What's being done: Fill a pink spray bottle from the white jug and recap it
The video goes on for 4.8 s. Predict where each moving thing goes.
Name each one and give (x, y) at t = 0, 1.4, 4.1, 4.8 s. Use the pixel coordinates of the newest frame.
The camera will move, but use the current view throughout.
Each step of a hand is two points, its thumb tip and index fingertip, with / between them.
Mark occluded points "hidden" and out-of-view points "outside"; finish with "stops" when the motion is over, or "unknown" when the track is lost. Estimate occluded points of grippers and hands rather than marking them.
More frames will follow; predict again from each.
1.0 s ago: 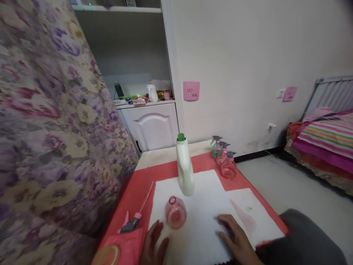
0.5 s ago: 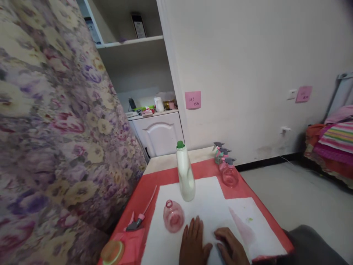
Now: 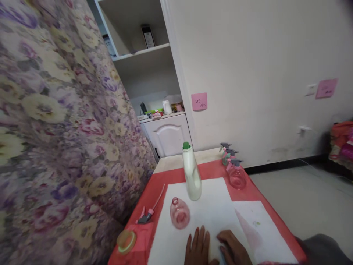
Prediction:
translucent pink spray bottle body: (180, 213) (180, 213) (185, 212) (204, 230)
left hand: (213, 253)/(208, 232) outside/(206, 250) (191, 215)/(176, 204) (212, 241)/(191, 218)
right hand: (223, 247)/(217, 241) outside/(214, 260) unknown

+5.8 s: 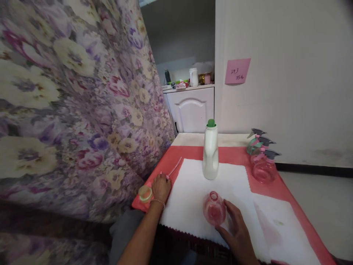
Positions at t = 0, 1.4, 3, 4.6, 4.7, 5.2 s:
grey and pink trigger spray head with tube: (166, 177) (182, 202) (170, 235) (202, 167) (204, 164) (212, 180)
left hand: (168, 179)/(167, 177) (185, 204)/(185, 197) unknown
right hand: (219, 223)/(226, 203) (226, 226)/(229, 212) (194, 220)/(190, 230) unknown

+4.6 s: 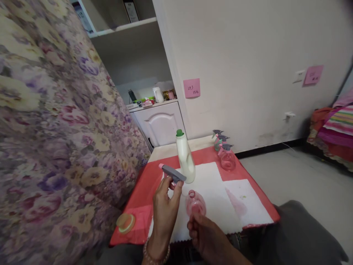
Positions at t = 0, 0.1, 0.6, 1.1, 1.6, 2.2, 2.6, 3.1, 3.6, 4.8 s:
grey and pink trigger spray head with tube: (173, 174) (176, 171) (187, 183) (188, 187) (189, 186) (191, 188) (190, 188) (191, 188) (189, 187) (190, 184)
left hand: (180, 182)/(180, 180) (182, 179)/(181, 178) (192, 190)/(193, 188) (193, 195)/(193, 191) (193, 195)/(192, 189) (191, 200)/(191, 189) (185, 201)/(190, 191) (188, 203)/(190, 190) (191, 198)/(191, 188) (191, 187)/(193, 187)

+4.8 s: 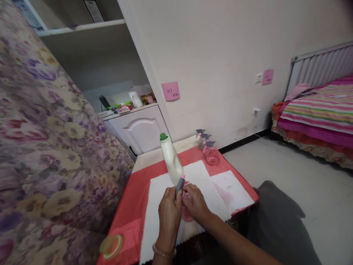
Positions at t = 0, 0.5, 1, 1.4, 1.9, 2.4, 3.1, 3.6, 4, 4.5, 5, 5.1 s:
left hand: (180, 190)/(182, 189) (179, 190)/(181, 190) (180, 190)/(181, 189) (180, 190)/(181, 190) (181, 190)/(181, 190) (181, 190)/(181, 191) (180, 191)/(180, 192) (180, 191)/(181, 193) (181, 191)/(180, 195) stops

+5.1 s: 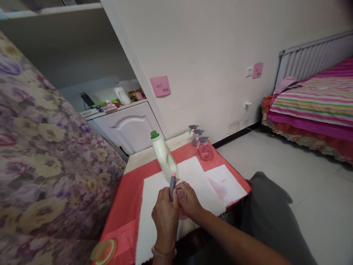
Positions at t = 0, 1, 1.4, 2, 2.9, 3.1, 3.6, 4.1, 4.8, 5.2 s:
translucent pink spray bottle body: (183, 209) (183, 204) (183, 206) (183, 207) (178, 214) (179, 215) (182, 210) (183, 208) (186, 205) (188, 203)
grey and pink trigger spray head with tube: (173, 185) (173, 187) (174, 189) (174, 188) (173, 190) (173, 189) (175, 190) (176, 187) (180, 188) (182, 187)
left hand: (174, 191)/(173, 196) (167, 190)/(171, 182) (170, 190)/(172, 181) (170, 193)/(171, 186) (171, 193)/(171, 184) (171, 192)/(171, 184) (169, 203)/(173, 196) (175, 210)/(175, 201) (172, 210)/(173, 203) (178, 213)/(181, 208)
right hand: (175, 194)/(174, 193) (182, 219)/(183, 191) (184, 218)/(183, 193) (183, 218)/(183, 194) (177, 200)/(174, 196) (176, 200)/(174, 196) (185, 217)/(185, 195) (191, 203)/(186, 192) (193, 205)/(190, 187) (195, 208)/(189, 188)

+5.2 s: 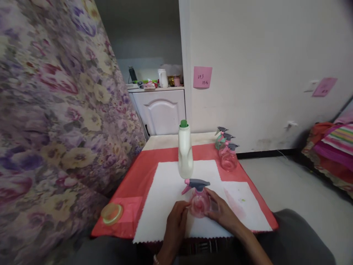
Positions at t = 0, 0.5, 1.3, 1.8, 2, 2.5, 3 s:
translucent pink spray bottle body: (200, 204) (199, 202) (200, 199) (199, 200) (200, 201) (198, 197) (204, 195)
grey and pink trigger spray head with tube: (197, 184) (195, 186) (196, 182) (197, 180) (197, 180) (197, 180) (204, 177)
left hand: (187, 209)/(191, 205) (179, 199)/(182, 198) (177, 199)/(180, 197) stops
right hand: (205, 212)/(204, 189) (202, 215)/(207, 191) (208, 209)/(209, 192) (199, 214)/(207, 189) (198, 214)/(208, 188) (194, 204)/(205, 185) (200, 204)/(210, 183)

